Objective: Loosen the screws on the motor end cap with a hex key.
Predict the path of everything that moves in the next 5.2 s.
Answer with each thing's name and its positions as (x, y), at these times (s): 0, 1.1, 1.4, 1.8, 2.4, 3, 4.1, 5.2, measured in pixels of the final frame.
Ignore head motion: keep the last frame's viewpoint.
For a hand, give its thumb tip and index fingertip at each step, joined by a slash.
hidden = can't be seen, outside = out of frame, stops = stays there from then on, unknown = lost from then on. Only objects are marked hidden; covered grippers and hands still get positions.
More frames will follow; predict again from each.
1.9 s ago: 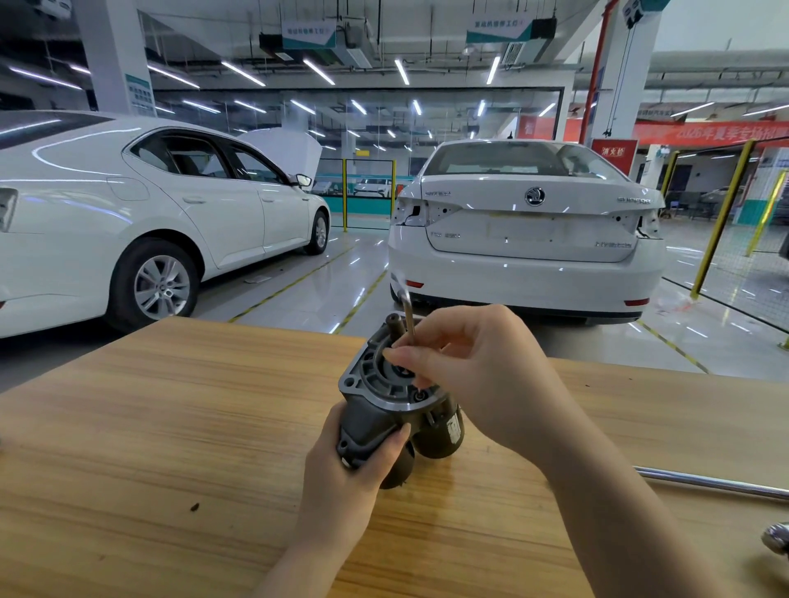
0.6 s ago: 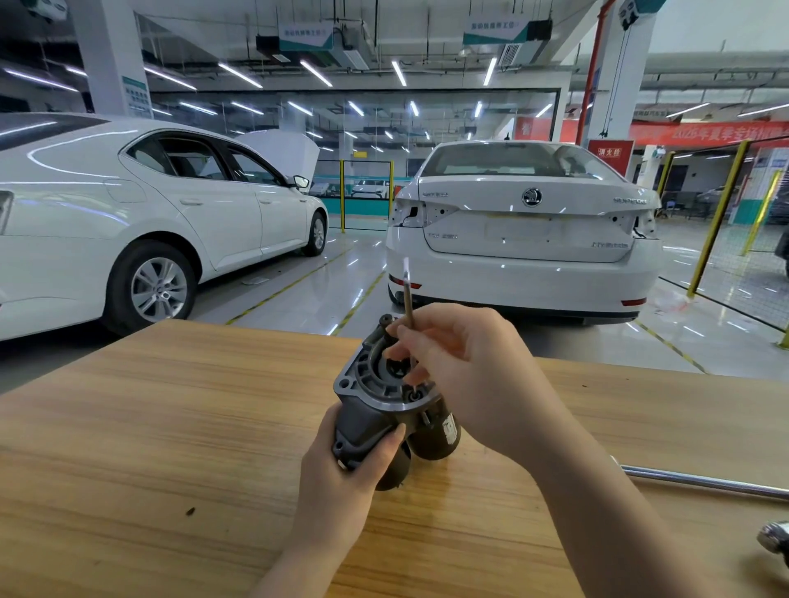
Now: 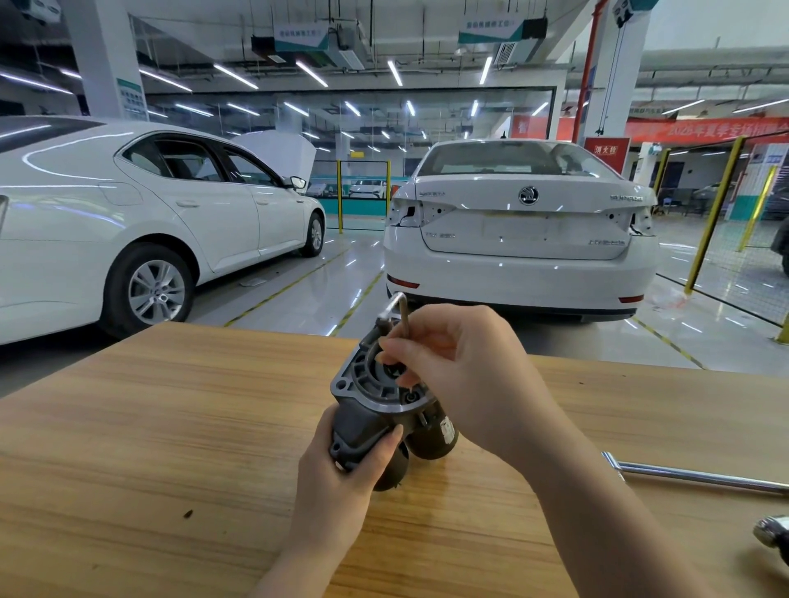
silver L-shaped hex key: (406, 328) (391, 329) (388, 331) (393, 328) (388, 326) (384, 330) (391, 329) (392, 322)
right hand: (378, 339)/(376, 353) (369, 337)/(385, 348) (359, 340)/(371, 341) (373, 335)/(370, 347) (374, 333)/(367, 352) (369, 339)/(356, 350) (371, 346)/(356, 339) (371, 332)/(376, 344)

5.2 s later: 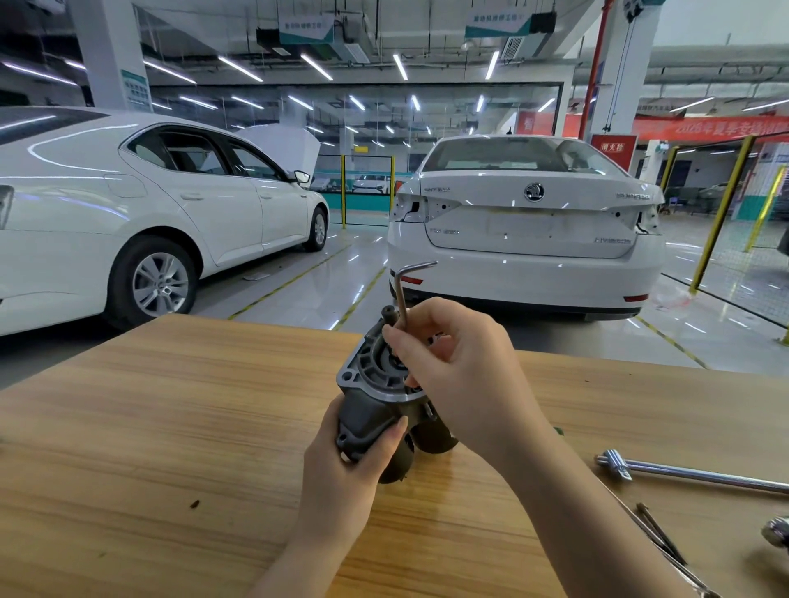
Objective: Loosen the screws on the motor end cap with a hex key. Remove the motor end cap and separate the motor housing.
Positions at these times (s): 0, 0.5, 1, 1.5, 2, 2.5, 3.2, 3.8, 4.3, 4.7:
starter motor with metal end cap: (393, 402) (397, 408) (406, 391) (405, 387) (408, 389) (412, 389) (412, 390) (412, 394) (408, 392) (407, 391)
silver L-shaped hex key: (403, 316) (391, 328) (547, 238) (481, 466) (457, 476) (474, 414) (450, 430) (645, 360) (521, 419) (512, 415)
long dark screw: hidden hidden (424, 394) (424, 394) (424, 394) (424, 388) (427, 397) (636, 422) (533, 465) (543, 464)
left hand: (405, 432)/(380, 390) (411, 442)/(384, 391) (410, 440)/(382, 391) (407, 436)/(384, 393) (415, 440)/(388, 401) (415, 441)/(392, 401) (419, 449)/(393, 410) (414, 452)/(386, 406) (412, 445)/(386, 396) (411, 441)/(385, 397)
right hand: (381, 326)/(386, 338) (380, 339)/(372, 341) (512, 261)/(501, 295) (429, 423)/(432, 412) (431, 423)/(425, 417) (414, 388)/(422, 426) (416, 385)/(427, 386) (595, 376)/(608, 384) (508, 426)/(523, 428) (507, 413)/(520, 412)

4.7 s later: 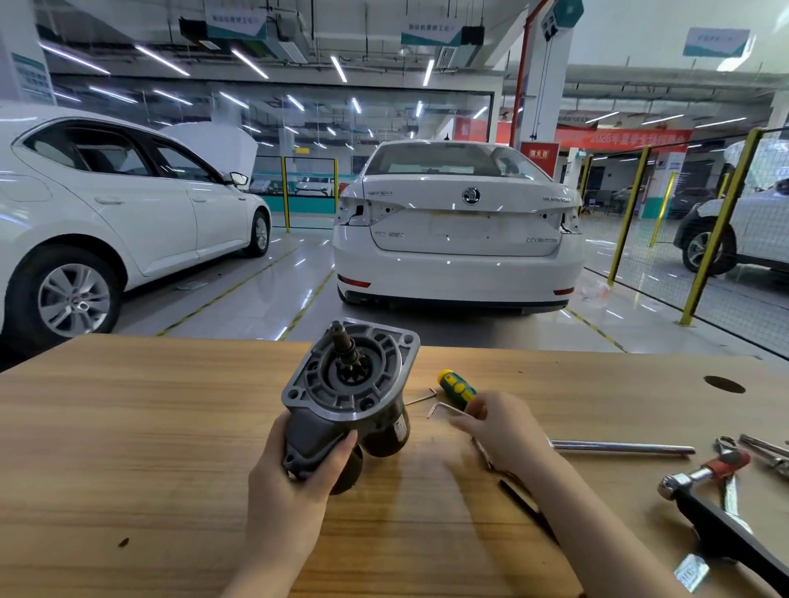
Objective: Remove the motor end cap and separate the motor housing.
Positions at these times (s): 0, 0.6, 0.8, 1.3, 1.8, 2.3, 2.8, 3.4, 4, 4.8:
starter motor with metal end cap: (349, 398) (336, 392) (337, 393) (380, 398) (383, 404) (388, 413) (395, 413) (393, 418) (391, 416) (394, 422)
silver L-shaped hex key: (454, 411) (374, 349) (366, 354) (425, 339) (419, 333) (411, 336) (425, 322) (434, 426) (436, 430) (430, 432)
left hand: (354, 448)/(328, 407) (351, 437)/(324, 400) (366, 436)/(332, 408) (422, 468)/(358, 397) (356, 440)/(329, 394) (373, 476)/(384, 402) (397, 483)/(374, 399) (396, 488)/(370, 416) (392, 484)/(372, 413) (391, 488)/(368, 408)
right hand: (448, 409)/(461, 407) (371, 350)/(380, 342) (359, 355)/(364, 346) (393, 337)/(389, 366) (385, 348)/(380, 371) (381, 358)/(374, 376) (427, 303)/(407, 346) (440, 426)/(461, 451) (439, 431)/(462, 462) (419, 402)/(453, 413)

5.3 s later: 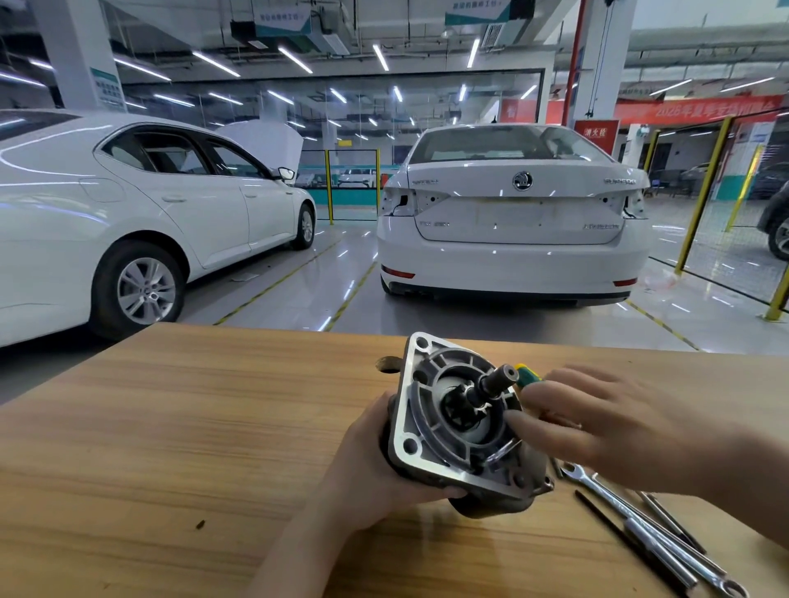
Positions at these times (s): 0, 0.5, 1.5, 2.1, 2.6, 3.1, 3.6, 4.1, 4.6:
silver L-shaped hex key: (508, 448) (512, 404) (506, 397) (509, 361) (672, 293) (556, 413) (558, 402) (567, 387) (573, 383)
right hand: (539, 396)/(501, 403) (520, 383)/(495, 394) (508, 407)/(484, 412) (508, 403)/(491, 416) (738, 262)/(722, 261) (573, 398)/(569, 393) (521, 393)/(549, 391) (546, 366)/(560, 344) (635, 351)/(577, 340)

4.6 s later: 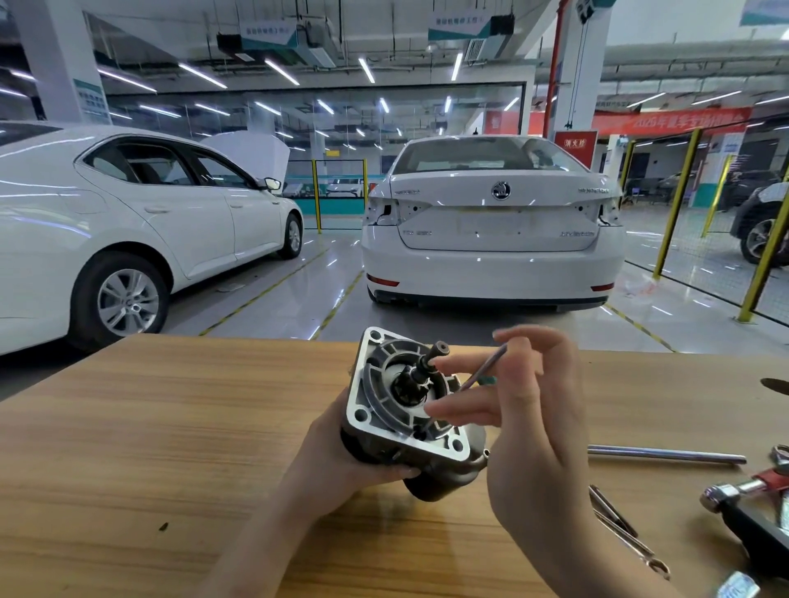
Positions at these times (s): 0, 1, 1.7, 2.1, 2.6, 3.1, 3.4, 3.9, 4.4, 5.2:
silver L-shaped hex key: (476, 376) (453, 382) (447, 365) (459, 371) (463, 404) (457, 379) (449, 387) (454, 392) (471, 375) (452, 348)
right hand: (520, 346)/(484, 339) (464, 287)/(436, 306) (468, 305)/(438, 303) (526, 287)/(472, 312) (489, 354)/(447, 331) (475, 297)/(466, 281) (465, 304)/(434, 308) (437, 310)/(430, 333) (471, 289)/(475, 363) (490, 303)/(452, 311)

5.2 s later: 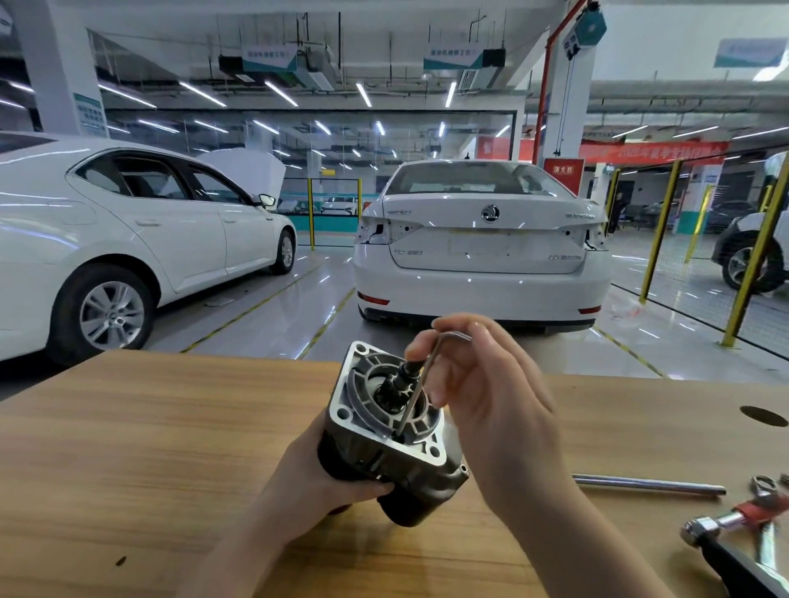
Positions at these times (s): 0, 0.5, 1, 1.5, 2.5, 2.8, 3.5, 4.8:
silver L-shaped hex key: (423, 377) (435, 413) (426, 422) (420, 393) (439, 391) (427, 396) (438, 390) (451, 386)
right hand: (462, 331)/(422, 340) (482, 323)/(454, 346) (438, 347)/(395, 355) (449, 355)/(442, 392) (460, 305)/(419, 325) (441, 312)/(423, 344) (468, 320)/(450, 327) (393, 393)/(425, 405)

